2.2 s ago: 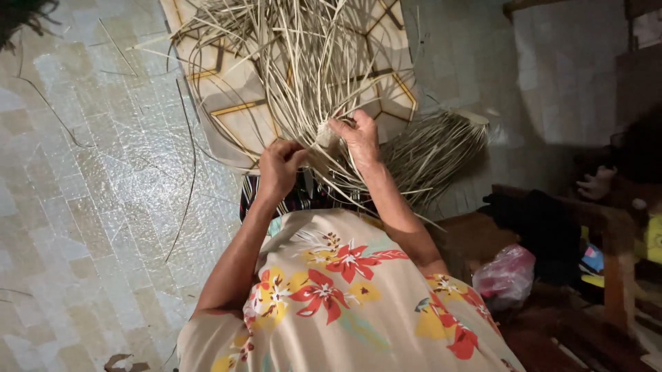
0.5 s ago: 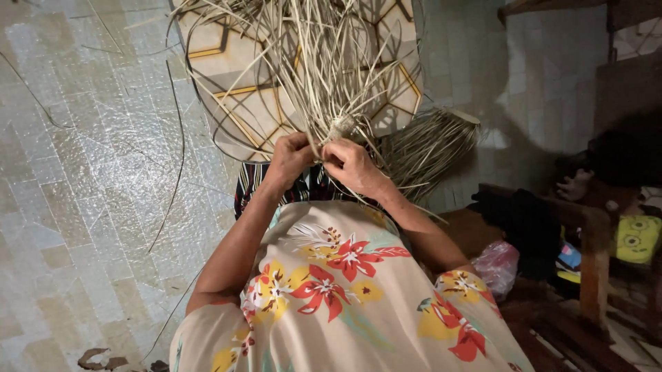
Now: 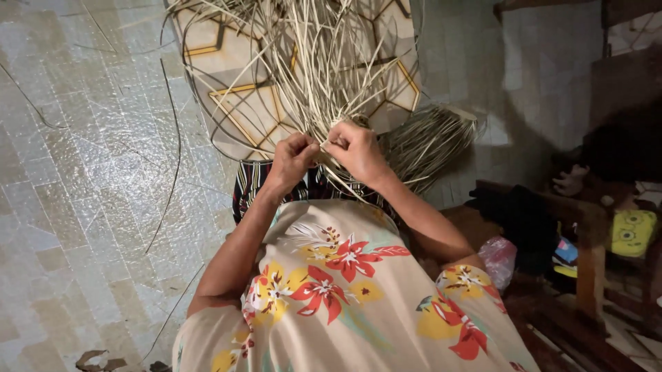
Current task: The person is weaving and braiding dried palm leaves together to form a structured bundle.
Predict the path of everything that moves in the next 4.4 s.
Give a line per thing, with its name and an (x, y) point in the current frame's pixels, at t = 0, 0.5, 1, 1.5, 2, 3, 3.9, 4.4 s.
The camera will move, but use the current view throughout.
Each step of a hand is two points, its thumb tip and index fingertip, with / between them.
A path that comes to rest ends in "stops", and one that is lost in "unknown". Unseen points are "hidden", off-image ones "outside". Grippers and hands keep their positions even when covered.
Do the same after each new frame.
partly woven palm leaf bundle: (331, 134) (332, 132) (334, 130) (327, 127) (322, 125) (332, 126) (322, 124) (328, 126)
right hand: (327, 148)/(328, 141) (334, 148)/(334, 151) (331, 155)/(332, 154) (324, 143)/(318, 147) (315, 137)/(321, 141) (334, 146)/(337, 151) (324, 131)/(326, 128) (330, 151)/(348, 150)

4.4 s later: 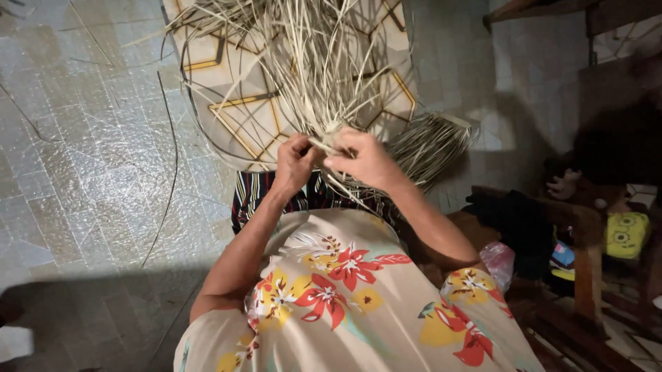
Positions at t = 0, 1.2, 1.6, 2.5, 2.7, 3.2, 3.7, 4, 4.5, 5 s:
partly woven palm leaf bundle: (329, 138) (322, 136) (318, 136) (312, 134) (313, 136) (327, 138) (326, 141) (329, 140) (327, 138) (326, 133)
left hand: (319, 150)/(317, 157) (328, 142)/(323, 153) (323, 144)/(320, 150) (330, 152)/(326, 159) (323, 145)/(322, 154) (321, 143)/(315, 149) (312, 138)/(313, 144) (229, 50)/(235, 54) (324, 144)/(316, 155) (321, 145)/(315, 141)
right hand: (331, 163)/(349, 162) (326, 141)/(334, 141) (326, 137)/(323, 139) (310, 137)/(326, 135) (314, 148)/(333, 143) (380, 128)/(396, 109) (338, 179)/(344, 181) (344, 169)/(346, 182) (336, 172)/(341, 179) (328, 157)/(322, 146)

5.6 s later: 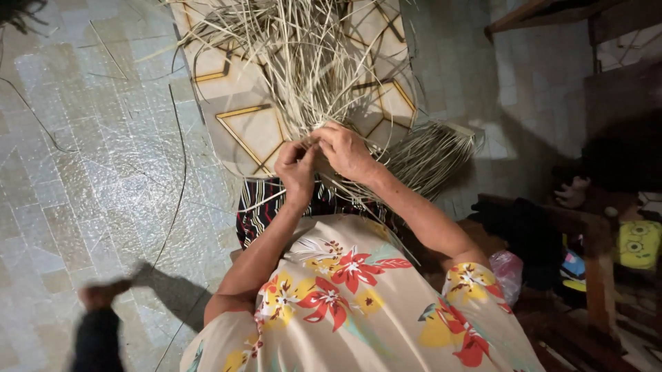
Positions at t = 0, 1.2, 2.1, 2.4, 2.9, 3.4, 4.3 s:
left hand: (319, 144)/(312, 145) (328, 195)/(326, 197) (315, 158)/(313, 160) (321, 160)/(317, 164) (314, 165)/(313, 165) (315, 159)/(316, 159) (316, 154)/(314, 159)
right hand: (321, 145)/(311, 141) (332, 151)/(330, 144) (321, 172)/(332, 166) (344, 161)/(340, 157) (309, 153)/(306, 152) (308, 154)/(308, 155) (313, 182)/(315, 180)

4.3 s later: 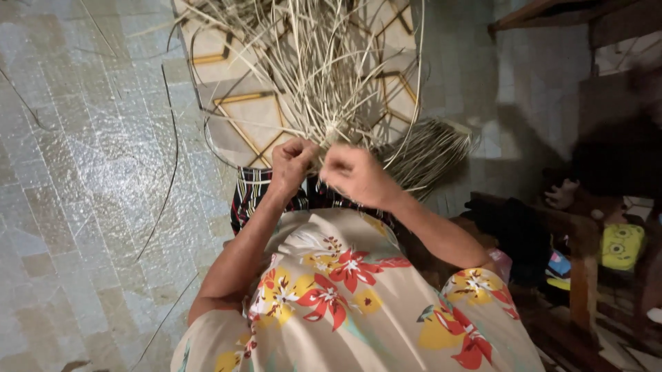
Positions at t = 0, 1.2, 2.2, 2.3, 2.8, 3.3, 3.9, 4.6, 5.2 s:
right hand: (317, 176)/(319, 175) (330, 155)/(319, 153) (322, 167)/(324, 162) (329, 163)/(331, 159) (333, 154)/(325, 150) (317, 139)/(313, 135) (330, 154)/(344, 157) (330, 158)/(339, 165) (320, 145)/(334, 144)

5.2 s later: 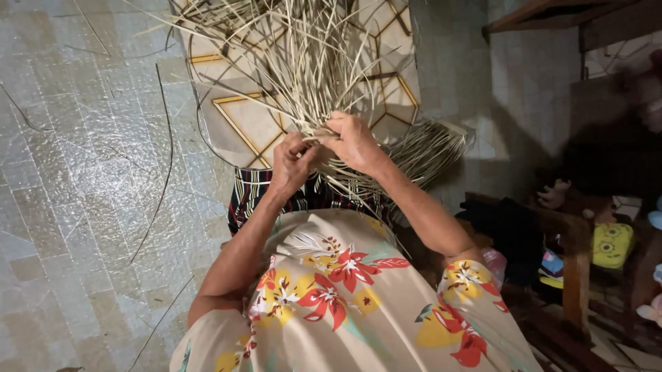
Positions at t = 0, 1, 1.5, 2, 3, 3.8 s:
left hand: (318, 149)/(312, 154) (313, 143)/(314, 143) (231, 76)/(235, 85) (324, 139)/(318, 140) (318, 135)/(313, 140) (298, 121)/(302, 142)
right hand: (319, 146)/(333, 145) (334, 178)/(342, 177) (339, 176)/(338, 183) (334, 177)/(335, 184) (315, 145)/(316, 135) (348, 118)/(338, 109)

